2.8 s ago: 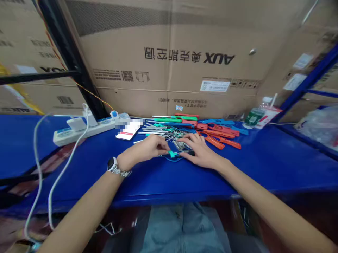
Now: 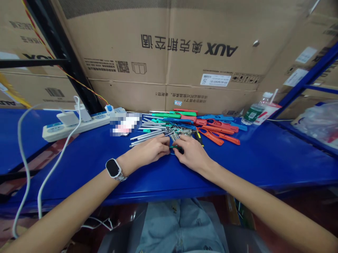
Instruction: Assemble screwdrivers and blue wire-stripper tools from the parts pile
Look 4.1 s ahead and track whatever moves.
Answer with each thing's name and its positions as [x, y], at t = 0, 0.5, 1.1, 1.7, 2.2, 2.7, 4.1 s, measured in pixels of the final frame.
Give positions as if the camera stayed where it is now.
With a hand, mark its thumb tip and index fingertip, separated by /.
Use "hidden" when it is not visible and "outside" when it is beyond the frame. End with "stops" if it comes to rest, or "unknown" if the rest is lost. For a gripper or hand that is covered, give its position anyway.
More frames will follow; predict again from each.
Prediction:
left hand: [170, 151]/[168, 158] [169, 151]/[168, 158] [168, 152]/[168, 156] [163, 149]/[167, 148] [164, 144]/[164, 149] stops

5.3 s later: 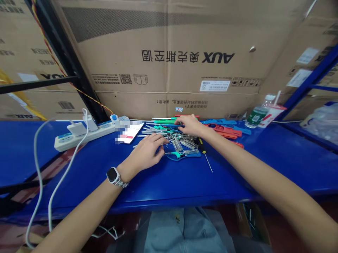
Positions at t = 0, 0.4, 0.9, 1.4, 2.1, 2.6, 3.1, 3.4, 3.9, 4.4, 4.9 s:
blue plastic cover shell: [178, 127] [177, 124] [181, 147] [179, 154] [179, 154] [180, 155] [180, 155] [180, 155] [183, 157] [183, 157] [176, 159]
left hand: [162, 147]/[168, 145] [169, 136]/[172, 123] [175, 153]/[174, 144] [157, 154]/[168, 148] [160, 159]/[161, 155] [177, 162]/[173, 154] [177, 162]/[173, 156] [176, 163]/[173, 154] [182, 163]/[181, 157] [180, 161]/[179, 155] [178, 164]/[177, 147]
right hand: [179, 127]/[174, 126] [184, 128]/[174, 121] [179, 154]/[174, 141] [180, 161]/[177, 152] [180, 161]/[176, 152] [179, 162]/[176, 153] [179, 160]/[178, 155] [183, 160]/[181, 155] [185, 163]/[183, 156] [185, 163]/[185, 157] [178, 165]/[175, 154]

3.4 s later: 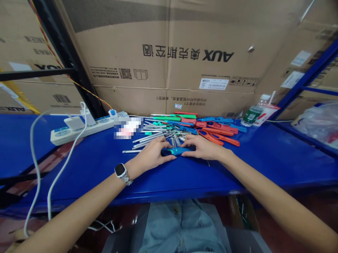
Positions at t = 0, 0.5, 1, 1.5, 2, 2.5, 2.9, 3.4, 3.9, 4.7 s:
blue lighter body with metal tube: [175, 153] [179, 154] [179, 154] [173, 155] [175, 144] [168, 142] [126, 147] [123, 150] [138, 128] [160, 140]
green plastic trigger: [173, 151] [173, 152] [172, 153] [172, 153] [176, 144] hidden hidden hidden hidden hidden
blue plastic cover shell: [180, 150] [182, 151] [182, 152] [176, 154] [179, 145] [170, 147] [124, 153] [120, 155] hidden hidden
left hand: [175, 157]/[173, 149] [181, 157]/[180, 151] [180, 156]/[178, 150] [177, 158]/[176, 142] [162, 140]/[154, 149] [172, 113]/[170, 126] [151, 120]/[139, 128] [154, 124]/[143, 132] [148, 127]/[144, 133] [166, 140]/[162, 147]
right hand: [182, 155]/[180, 150] [184, 158]/[182, 151] [184, 157]/[184, 152] [177, 160]/[174, 149] [181, 149]/[180, 147] [164, 152]/[168, 141] [155, 130]/[156, 131] [151, 132]/[156, 132] [149, 130]/[156, 132] [195, 119]/[195, 120]

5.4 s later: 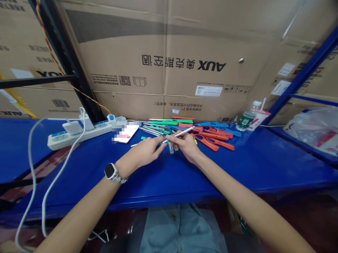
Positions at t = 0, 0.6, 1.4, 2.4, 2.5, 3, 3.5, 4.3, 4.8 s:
blue lighter body with metal tube: [161, 144] [162, 146] [160, 144] [179, 145] [173, 153] [177, 158] [177, 157] [162, 160] [162, 160]
green plastic trigger: hidden hidden hidden [178, 144] [173, 152] hidden hidden [160, 159] [160, 159]
blue plastic cover shell: hidden hidden [161, 146] [181, 149] [177, 156] [181, 159] [179, 156] [172, 159] [172, 159]
small green plastic collar: hidden hidden [169, 139] [168, 133] [160, 148] hidden hidden [145, 164] [145, 164]
black and yellow screwdriver: [195, 141] [195, 141] [195, 141] [195, 141] [195, 141] [195, 141] [202, 137] [178, 127] [188, 125]
left hand: [167, 146]/[167, 145] [167, 152]/[170, 136] [169, 150]/[168, 136] [162, 159]/[152, 169] [162, 156]/[150, 168] [179, 157]/[173, 155] [180, 156]/[179, 156] [160, 135]/[155, 143] [166, 146]/[165, 142]
right hand: [166, 138]/[174, 142] [161, 141]/[168, 143] [172, 134]/[175, 137] [176, 152]/[175, 146] [176, 160]/[171, 151] [188, 149]/[181, 141] [195, 141]/[195, 133] [169, 131]/[176, 127] [177, 126]/[183, 127]

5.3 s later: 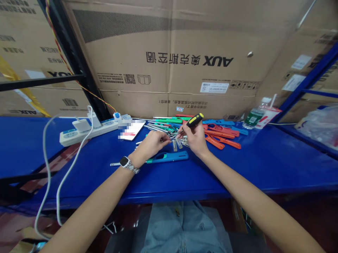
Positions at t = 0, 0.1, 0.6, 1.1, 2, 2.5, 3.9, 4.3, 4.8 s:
blue lighter body with metal tube: [165, 157] [165, 157] [165, 157] [182, 154] [176, 153] [172, 154] stops
blue plastic cover shell: [175, 157] [175, 157] [175, 157] [182, 154] [179, 152] [176, 154] stops
black and yellow screwdriver: [195, 121] [196, 121] [192, 120] [208, 119] [193, 125] [189, 123] [187, 122] stops
left hand: [170, 142]/[169, 143] [171, 142]/[170, 144] [175, 142]/[175, 146] [193, 161]/[187, 146] [183, 156]/[178, 152] [190, 124]/[188, 117] [199, 121]/[186, 118] [199, 123]/[192, 117] [199, 122]/[189, 117]
right hand: [182, 123]/[189, 124] [181, 123]/[188, 124] [179, 128]/[186, 124] [195, 124]/[202, 126] [180, 134]/[186, 130] [177, 133]/[181, 122] [176, 137]/[185, 134] [179, 134]/[186, 136] [178, 134]/[186, 136]

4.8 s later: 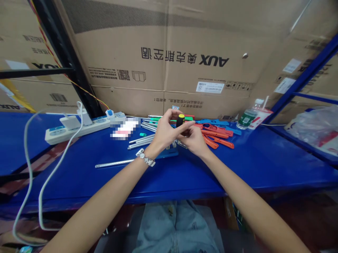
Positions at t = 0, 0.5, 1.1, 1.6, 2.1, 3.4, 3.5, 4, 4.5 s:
blue lighter body with metal tube: [165, 154] [165, 154] [165, 154] [164, 153] [166, 153] [175, 154] [173, 155] [175, 150] [179, 114]
blue plastic cover shell: [170, 153] [170, 153] [170, 153] [170, 153] [172, 152] [179, 154] [177, 154] [180, 150] [183, 118]
black and yellow screwdriver: [180, 121] [183, 122] [188, 124] [184, 125] [178, 124] [194, 138] [194, 140] [199, 141] [200, 143]
left hand: [193, 121]/[184, 116] [192, 123]/[184, 119] [176, 136]/[171, 137] [173, 156]/[172, 150] [174, 157]/[173, 150] [181, 160]/[179, 149] [176, 160]/[172, 150] [171, 156]/[168, 148] [165, 120]/[166, 117]
right hand: [171, 133]/[180, 135] [173, 134]/[179, 137] [172, 134]/[178, 133] [172, 135]/[180, 135] [174, 136]/[174, 136] [194, 141]/[198, 149] [195, 143]/[198, 150] [187, 137]/[194, 138] [178, 123]/[176, 118]

